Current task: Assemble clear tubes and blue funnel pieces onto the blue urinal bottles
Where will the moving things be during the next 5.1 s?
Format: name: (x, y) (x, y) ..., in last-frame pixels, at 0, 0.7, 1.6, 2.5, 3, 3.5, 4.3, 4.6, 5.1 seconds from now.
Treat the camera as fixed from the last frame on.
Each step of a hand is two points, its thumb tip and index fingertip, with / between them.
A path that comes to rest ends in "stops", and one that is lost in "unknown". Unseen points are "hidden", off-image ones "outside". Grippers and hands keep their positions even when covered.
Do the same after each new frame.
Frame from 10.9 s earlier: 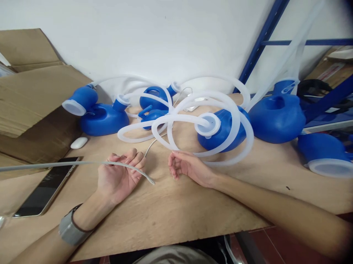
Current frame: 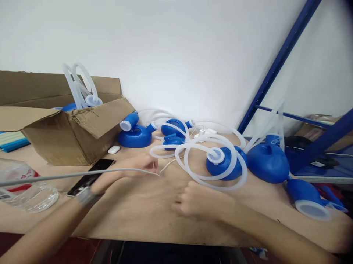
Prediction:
coiled clear tube: (204, 155) (205, 152) (213, 154) stops
left hand: (156, 162)/(154, 159) (149, 148)/(146, 140) (160, 158)/(164, 155) (140, 148)/(134, 136) (140, 149)/(138, 136) stops
right hand: (181, 207)/(182, 211) (170, 167)/(173, 150) (169, 167)/(169, 160) (169, 168)/(169, 161) stops

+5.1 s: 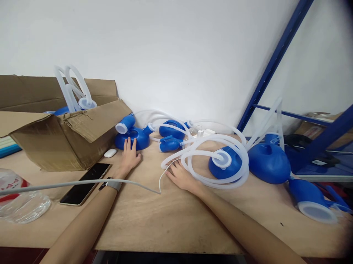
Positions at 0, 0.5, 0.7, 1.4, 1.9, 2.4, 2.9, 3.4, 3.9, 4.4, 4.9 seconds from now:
blue funnel piece with handle: (170, 145) (170, 145) (170, 145) (170, 145) (170, 145) (170, 145) (171, 145) (169, 155) (170, 160) (172, 160) (177, 161)
coiled clear tube: (211, 155) (211, 155) (211, 155) (211, 155) (211, 155) (211, 155) (211, 155) (211, 155) (220, 158) (223, 160) (225, 161)
right hand: (166, 171)/(166, 166) (166, 171)/(166, 166) (166, 171)/(167, 166) (166, 171)/(167, 166) (164, 176)/(163, 174) (164, 177)/(161, 171) (163, 177)/(164, 164) (168, 173)/(168, 162) (174, 158)/(177, 155) (177, 155)/(178, 154) (183, 152)/(177, 153)

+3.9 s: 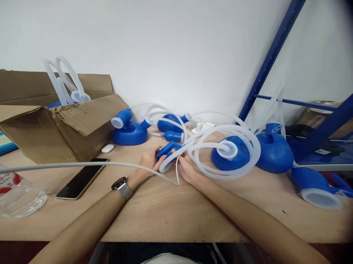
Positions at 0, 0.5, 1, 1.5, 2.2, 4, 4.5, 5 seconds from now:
blue funnel piece with handle: (168, 153) (171, 153) (175, 153) (175, 153) (174, 149) (175, 148) (173, 157) (169, 149)
clear plastic ring cap: hidden (161, 160) (165, 159) (164, 159) (160, 153) (160, 147) (160, 156) hidden
coiled clear tube: (219, 147) (223, 150) (224, 151) (222, 150) (226, 152) (228, 156) stops
left hand: (164, 155)/(162, 149) (162, 150)/(160, 156) (160, 146)/(159, 159) (162, 144)/(157, 159) (168, 149)/(166, 150) (161, 145)/(161, 148) (164, 149)/(164, 156) (155, 144)/(159, 151)
right hand: (172, 150)/(175, 148) (175, 147)/(176, 147) (181, 144)/(175, 145) unknown

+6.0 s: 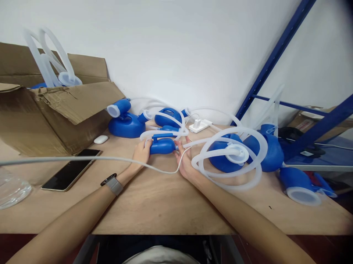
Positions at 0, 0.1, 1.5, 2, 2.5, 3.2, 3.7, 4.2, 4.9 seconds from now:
blue funnel piece with handle: (163, 146) (165, 148) hidden (172, 148) (170, 150) (167, 150) (170, 148) (170, 147) (160, 145)
left hand: (150, 138)/(153, 145) (153, 140)/(155, 146) (150, 144)/(150, 138) (165, 149)/(155, 152) (160, 149)/(147, 153) (155, 140)/(146, 150) (157, 140)/(153, 148) (157, 141)/(155, 146) (158, 139)/(152, 138)
right hand: (178, 140)/(183, 136) (177, 140)/(176, 138) unknown

